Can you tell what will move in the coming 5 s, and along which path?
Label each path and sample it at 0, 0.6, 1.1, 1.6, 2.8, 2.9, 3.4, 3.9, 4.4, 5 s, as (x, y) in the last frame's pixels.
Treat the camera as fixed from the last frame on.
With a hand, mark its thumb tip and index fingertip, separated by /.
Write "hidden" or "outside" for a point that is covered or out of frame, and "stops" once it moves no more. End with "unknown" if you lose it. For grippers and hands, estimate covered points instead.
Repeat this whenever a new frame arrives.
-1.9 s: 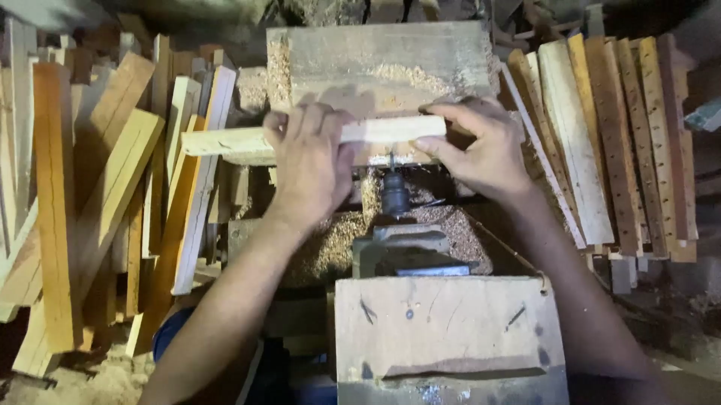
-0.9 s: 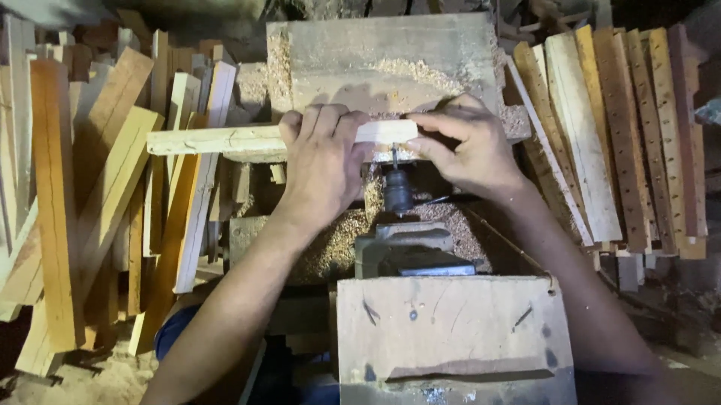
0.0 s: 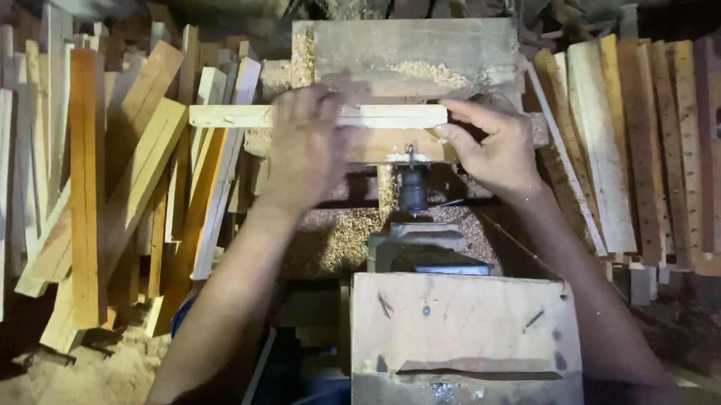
cream wooden strip with drilled holes: (318, 116) (286, 101) (446, 108) (504, 120) (517, 132) (505, 129) (499, 137) (484, 134) (480, 137) (459, 133)
left hand: (353, 134)/(344, 110) (406, 114)/(387, 164) (337, 112)/(336, 88) (379, 131)/(383, 114) (385, 141)/(398, 123) (376, 140)/(386, 120) (371, 149)/(382, 130) (387, 145)/(390, 126) (383, 151)/(384, 133) (357, 149)/(362, 128)
right hand: (436, 131)/(440, 108) (437, 170)/(485, 86) (491, 135)/(491, 104) (440, 148)/(458, 108) (452, 147)/(467, 126) (459, 142)/(476, 119) (458, 153)/(477, 133) (442, 143)/(457, 126) (436, 150)/(454, 130) (452, 149)/(473, 125)

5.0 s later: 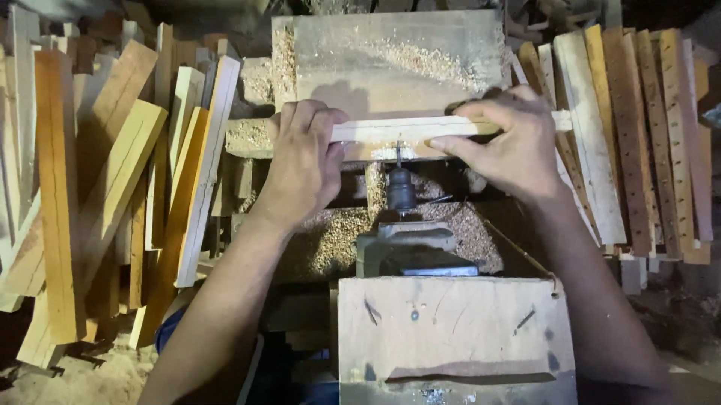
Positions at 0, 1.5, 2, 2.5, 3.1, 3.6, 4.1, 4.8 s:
cream wooden strip with drilled holes: (444, 127) (399, 124) (401, 129) (386, 124) (368, 133) (352, 126) (350, 135) (328, 130)
left hand: (341, 147)/(345, 124) (357, 138)/(349, 119) (364, 147)/(359, 121) (354, 139)/(350, 116) (367, 143)/(363, 124) (364, 142)/(365, 118) (370, 144)/(366, 127) (371, 143)/(366, 121)
right hand: (438, 144)/(458, 118) (431, 142)/(448, 115) (430, 146)/(444, 124) (439, 141)/(451, 110) (434, 148)/(444, 125) (430, 141)/(441, 117) (430, 148)/(441, 126) (420, 145)/(428, 124)

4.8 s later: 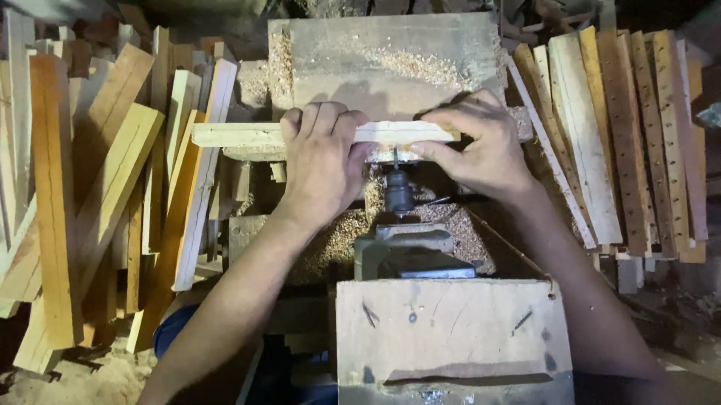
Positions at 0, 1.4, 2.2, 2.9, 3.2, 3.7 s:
cream wooden strip with drilled holes: (326, 133) (299, 134) (282, 139) (284, 143) (295, 138) (278, 142)
left hand: (369, 145)/(363, 124) (361, 143)/(357, 123) (370, 147)/(363, 127) (369, 151)/(363, 134) (363, 152)/(362, 134) (358, 156)/(356, 129)
right hand: (418, 147)/(425, 126) (421, 138)/(426, 114) (415, 146)/(417, 126) (417, 154)/(419, 133) (451, 141)/(454, 122) outside

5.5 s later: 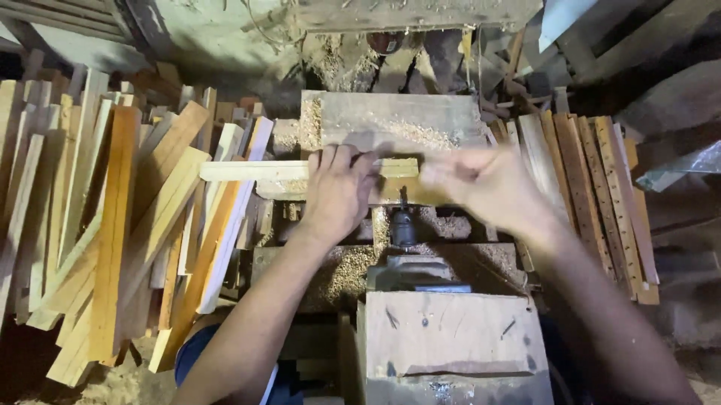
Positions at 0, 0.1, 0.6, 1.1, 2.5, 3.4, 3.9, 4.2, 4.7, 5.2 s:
cream wooden strip with drilled holes: (310, 170) (310, 173) (308, 173) (313, 171) (426, 177) (674, 228) (616, 196) stops
white wooden strip with pencil line: (235, 214) (235, 214) (235, 214) (235, 214) (235, 214) (235, 214) (235, 214) (235, 230) (238, 225) (239, 219)
left hand: (368, 184)/(374, 164) (363, 184)/(371, 166) (370, 182)/(372, 163) (373, 182)/(374, 162) (314, 161)/(311, 137) (358, 167)/(345, 143) (286, 176)/(288, 163) (219, 220)/(206, 206) (238, 202)/(222, 214) (234, 196)/(232, 199)

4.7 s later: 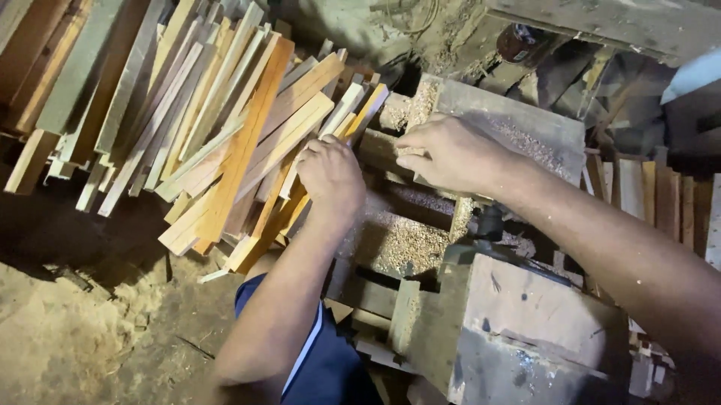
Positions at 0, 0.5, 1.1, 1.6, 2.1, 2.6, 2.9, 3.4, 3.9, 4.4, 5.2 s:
white wooden strip with pencil line: (332, 169) (335, 164) (335, 154) (454, 133) (571, 188) (587, 202) (588, 203) (588, 204) (573, 201) (574, 203) (556, 194)
left hand: (344, 147)/(326, 153) (342, 140)/(337, 143) (351, 145)/(341, 139) (408, 150)/(405, 128) (466, 172)/(475, 158) (487, 182)/(491, 169) (489, 182)/(490, 171) (494, 183)/(498, 173) (480, 181)/(482, 169) (482, 184)/(484, 172) (476, 179)/(477, 169)
right hand: (400, 158)/(395, 146) (417, 157)/(410, 147) (402, 141)/(391, 114) (523, 148)/(516, 127) (544, 196)/(558, 173) (532, 198)/(547, 186) (532, 197)/(547, 187) (531, 200)/(546, 191) (521, 193)/(534, 183) (521, 196)/(532, 187) (531, 197)/(543, 187)

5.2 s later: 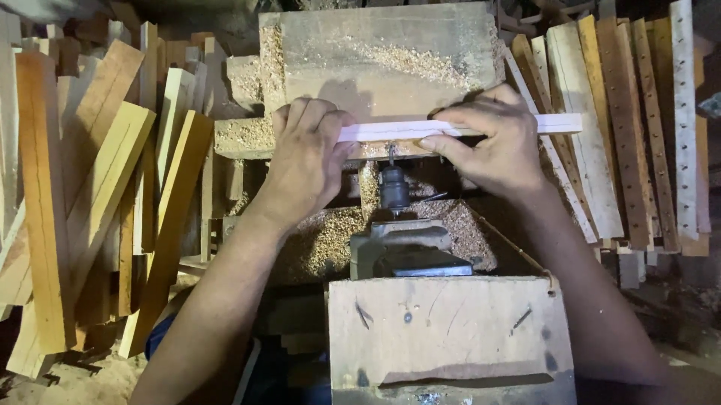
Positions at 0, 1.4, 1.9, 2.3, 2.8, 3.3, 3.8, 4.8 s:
white wooden strip with pencil line: (455, 128) (404, 129) (403, 135) (388, 131) (384, 137) (364, 128) (362, 137) (342, 139)

